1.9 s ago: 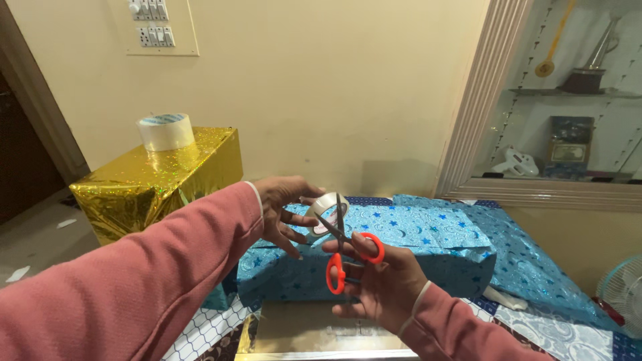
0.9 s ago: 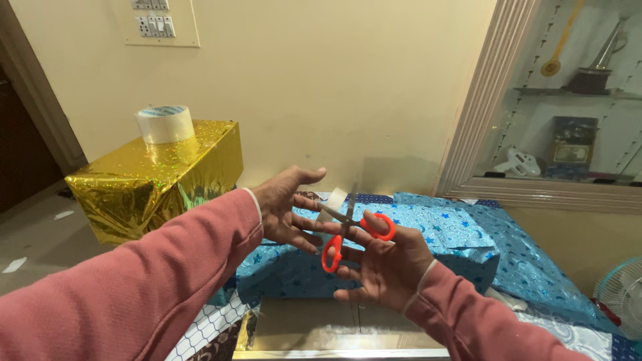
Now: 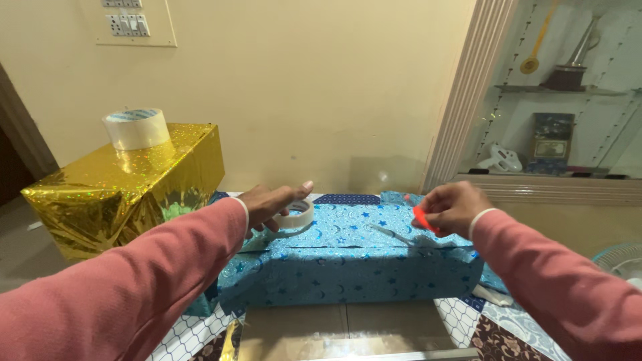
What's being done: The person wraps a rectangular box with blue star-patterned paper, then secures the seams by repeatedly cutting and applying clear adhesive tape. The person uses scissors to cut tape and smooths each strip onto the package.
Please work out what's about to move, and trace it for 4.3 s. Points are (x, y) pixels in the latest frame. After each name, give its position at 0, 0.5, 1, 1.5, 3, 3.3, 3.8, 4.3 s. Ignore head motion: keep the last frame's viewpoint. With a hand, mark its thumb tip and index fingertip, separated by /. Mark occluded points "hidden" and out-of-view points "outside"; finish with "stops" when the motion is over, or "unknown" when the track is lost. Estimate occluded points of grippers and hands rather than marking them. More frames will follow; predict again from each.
red-handled scissors: (418, 214) (418, 214) (441, 214) (485, 238) (419, 333) stops
narrow roll of clear tape: (293, 216) (296, 223) (290, 231) stops
left hand: (309, 187)/(290, 213) (334, 198)/(316, 213) (378, 167)/(370, 136) (324, 203)/(330, 168) (337, 216)/(333, 207) (343, 216)/(333, 208) (338, 200)/(333, 209) (341, 189)/(329, 190)
right hand: (418, 220)/(421, 215) (431, 220)/(432, 213) (450, 226)/(455, 218) (490, 251)/(500, 247) (436, 131)/(353, 155) (432, 119)/(346, 143) (405, 126)/(344, 154) (359, 196)/(344, 174)

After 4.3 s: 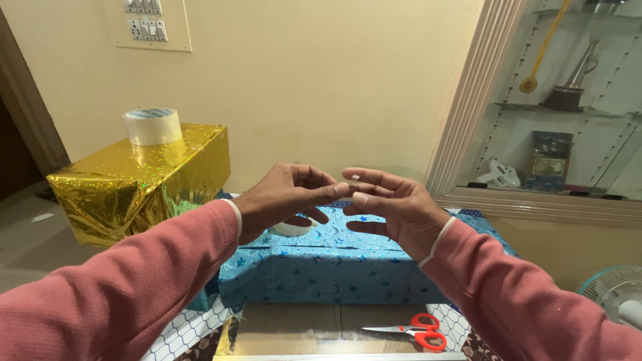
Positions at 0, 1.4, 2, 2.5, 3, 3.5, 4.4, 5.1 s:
narrow roll of clear tape: (292, 226) (292, 226) (292, 226) (292, 226) (292, 226) (298, 217) (301, 201) (324, 180)
small piece of clear tape: (354, 179) (356, 176) hidden hidden hidden (353, 162) hidden hidden
left hand: (344, 189)/(332, 191) (352, 165)/(355, 178) (348, 134)/(348, 173) (351, 167)/(360, 191) (346, 200)/(321, 194) (325, 221)/(295, 219) (298, 203)/(295, 203) (322, 178)/(317, 178)
right hand: (361, 197)/(348, 176) (369, 177)/(353, 165) (363, 148)/(357, 145) (360, 169)/(350, 171) (340, 188)/(332, 195) (369, 161)/(371, 158) (328, 217)/(326, 210) (340, 178)/(342, 179)

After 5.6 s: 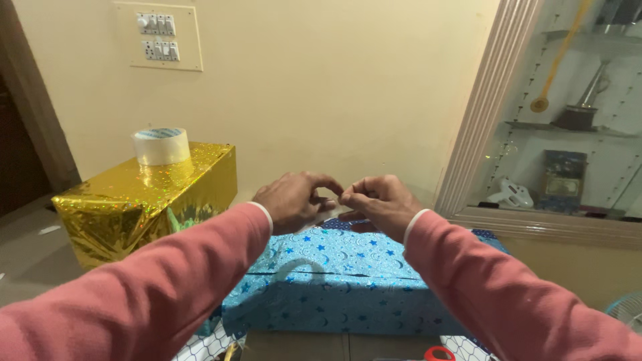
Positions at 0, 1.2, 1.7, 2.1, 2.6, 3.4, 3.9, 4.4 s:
red-handled scissors: (436, 355) (436, 355) outside (418, 350) (415, 227) (384, 195) (384, 193) (432, 210)
narrow roll of clear tape: (326, 211) (333, 238) (340, 218) (325, 216) (333, 222) (352, 231) (358, 234) (342, 236)
left hand: (334, 207)/(339, 192) (342, 205)/(347, 200) (340, 209)/(349, 183) (325, 216)/(336, 181) (333, 224)/(348, 187) (357, 202)/(363, 192) (361, 196)/(370, 190) (350, 210)/(355, 184)
right hand: (344, 195)/(341, 200) (450, 243)/(443, 240) outside/(440, 358) outside/(460, 357) (425, 231)/(417, 230) (369, 204)/(365, 199) (372, 204)/(372, 197) (438, 215)/(432, 216)

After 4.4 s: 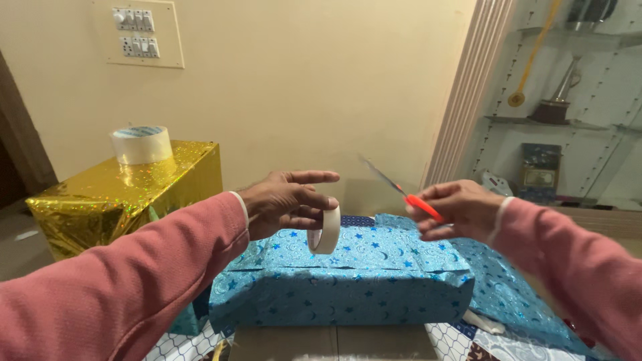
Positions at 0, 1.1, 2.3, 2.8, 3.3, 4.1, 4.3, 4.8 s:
red-handled scissors: (407, 197) (393, 212) (408, 333) stops
narrow roll of clear tape: (324, 228) (331, 258) (140, 167) (122, 178) stops
small piece of clear tape: hidden hidden hidden hidden (312, 200) (321, 191) (356, 201) (374, 271)
left hand: (332, 203)/(336, 178) (345, 227)/(351, 182) (146, 182)/(192, 137) (321, 224)/(338, 193) (299, 217)/(319, 186) (274, 218)/(275, 200) (293, 259)/(295, 242) (321, 295)/(321, 274)
right hand: (417, 204)/(412, 206) (411, 221)/(405, 218) (419, 333)/(416, 328) (333, 197)/(323, 183) (319, 194)/(317, 198) (327, 194)/(328, 198) (359, 206)/(358, 209) (377, 274)/(382, 272)

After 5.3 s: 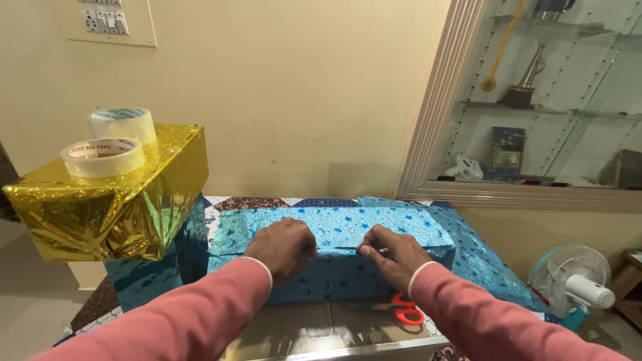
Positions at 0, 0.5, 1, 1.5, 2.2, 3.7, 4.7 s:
left hand: (309, 254)/(310, 250) (320, 253)/(316, 254) (323, 256)/(327, 242) (316, 252)/(329, 247) (315, 254)/(331, 253) (320, 252)/(342, 249) (344, 248)/(330, 253)
right hand: (361, 248)/(365, 245) (358, 252)/(361, 249) (355, 251)/(360, 248) (366, 239)/(367, 242) (344, 240)/(347, 252) (345, 250)/(350, 267) (371, 253)/(383, 257)

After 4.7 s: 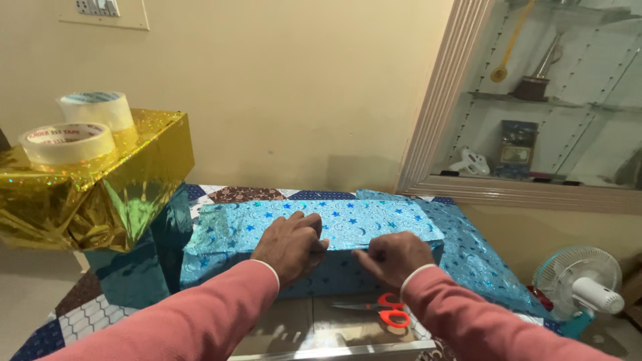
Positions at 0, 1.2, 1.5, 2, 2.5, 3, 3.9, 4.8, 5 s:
narrow roll of clear tape: (68, 142) (68, 142) (68, 142) (130, 122) (285, 149) (321, 166) (296, 237) (307, 244) (306, 238)
left hand: (326, 248)/(312, 253) (241, 241)/(250, 230) (154, 168)/(132, 147) (136, 135)/(131, 123) (295, 160)/(294, 150) (326, 173)/(324, 162) (328, 205)/(331, 206) (331, 211)/(340, 192) (330, 200)/(335, 184)
right hand: (356, 254)/(369, 258) (389, 232)/(384, 226) (355, 225)/(351, 219) (303, 203)/(303, 194) (312, 153)/(319, 137) (351, 152)/(352, 152) (342, 183)/(343, 180) (389, 268)/(384, 267) (391, 323)/(379, 306)

